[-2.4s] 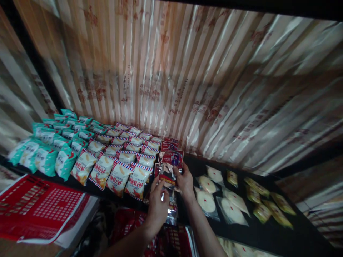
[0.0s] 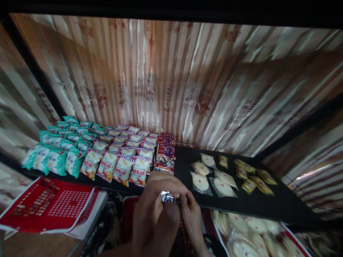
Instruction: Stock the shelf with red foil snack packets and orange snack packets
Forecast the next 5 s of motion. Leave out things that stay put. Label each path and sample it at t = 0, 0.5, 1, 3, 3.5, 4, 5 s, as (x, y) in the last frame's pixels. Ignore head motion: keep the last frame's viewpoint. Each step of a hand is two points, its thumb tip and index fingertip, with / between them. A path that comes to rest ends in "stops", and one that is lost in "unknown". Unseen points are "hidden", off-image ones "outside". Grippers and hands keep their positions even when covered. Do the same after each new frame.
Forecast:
red foil snack packet: hidden hidden hidden (154, 243) (166, 237) (178, 243) (167, 170)
right hand: (182, 192)/(179, 187) (180, 162)/(180, 159) (179, 161)/(177, 158) (173, 231)/(169, 233) (176, 220)/(172, 221) (189, 212)/(183, 203) (172, 168)/(173, 163)

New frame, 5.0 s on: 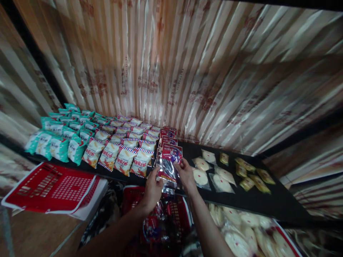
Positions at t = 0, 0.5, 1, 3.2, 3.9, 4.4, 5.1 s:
red foil snack packet: hidden hidden hidden hidden (172, 217) (186, 219) (183, 166)

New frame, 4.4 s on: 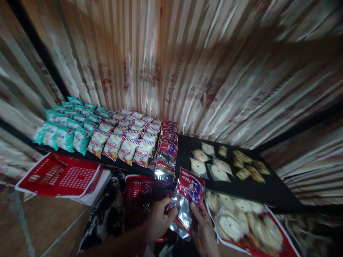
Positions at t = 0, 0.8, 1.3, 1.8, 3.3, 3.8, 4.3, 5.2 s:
red foil snack packet: (185, 201) (183, 156) (171, 145) (170, 144) (170, 139) stops
left hand: (176, 209)/(176, 211) (172, 165)/(175, 156) (164, 154)/(167, 145) (163, 158)/(164, 149) (175, 140)/(168, 135) (173, 134)/(166, 130) (171, 133)/(165, 129) (169, 133)/(165, 131)
right hand: (191, 203)/(191, 197) (187, 153)/(189, 153) unknown

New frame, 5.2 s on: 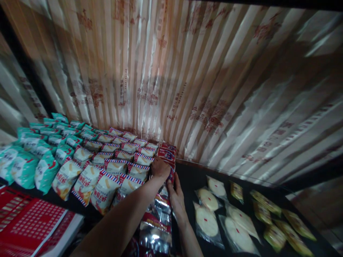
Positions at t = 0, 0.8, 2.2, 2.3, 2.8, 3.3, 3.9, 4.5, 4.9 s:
red foil snack packet: (165, 168) (161, 177) (161, 177) (161, 177) (161, 177) (161, 177) (161, 177) (161, 177) hidden
red foil snack packet: hidden hidden outside outside outside outside outside (179, 191) (171, 158)
left hand: (163, 163)/(159, 158) (184, 239)/(194, 231) outside outside/(113, 256) outside outside outside (164, 211)/(168, 193) (169, 172)/(175, 167)
right hand: (170, 179)/(175, 173) (186, 213)/(188, 202) outside outside outside outside outside (183, 210)/(191, 192) (176, 164)/(180, 156)

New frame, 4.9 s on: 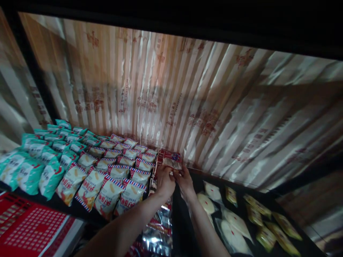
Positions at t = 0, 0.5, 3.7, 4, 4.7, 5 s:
red foil snack packet: hidden hidden outside outside (179, 226) (179, 190)
left hand: (169, 177)/(174, 172) (166, 170)/(170, 167) outside outside (173, 254)/(165, 238) (174, 204)/(169, 198)
right hand: (175, 170)/(179, 162) (170, 164)/(170, 164) outside outside unknown

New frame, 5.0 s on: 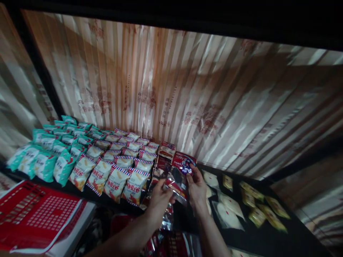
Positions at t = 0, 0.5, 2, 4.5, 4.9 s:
red foil snack packet: (180, 176) (170, 157) (165, 154) (164, 158) (164, 158)
left hand: (175, 187)/(170, 183) (168, 164)/(166, 158) unknown
right hand: (188, 173)/(190, 165) (177, 154)/(176, 149) (165, 153)/(165, 152) outside outside

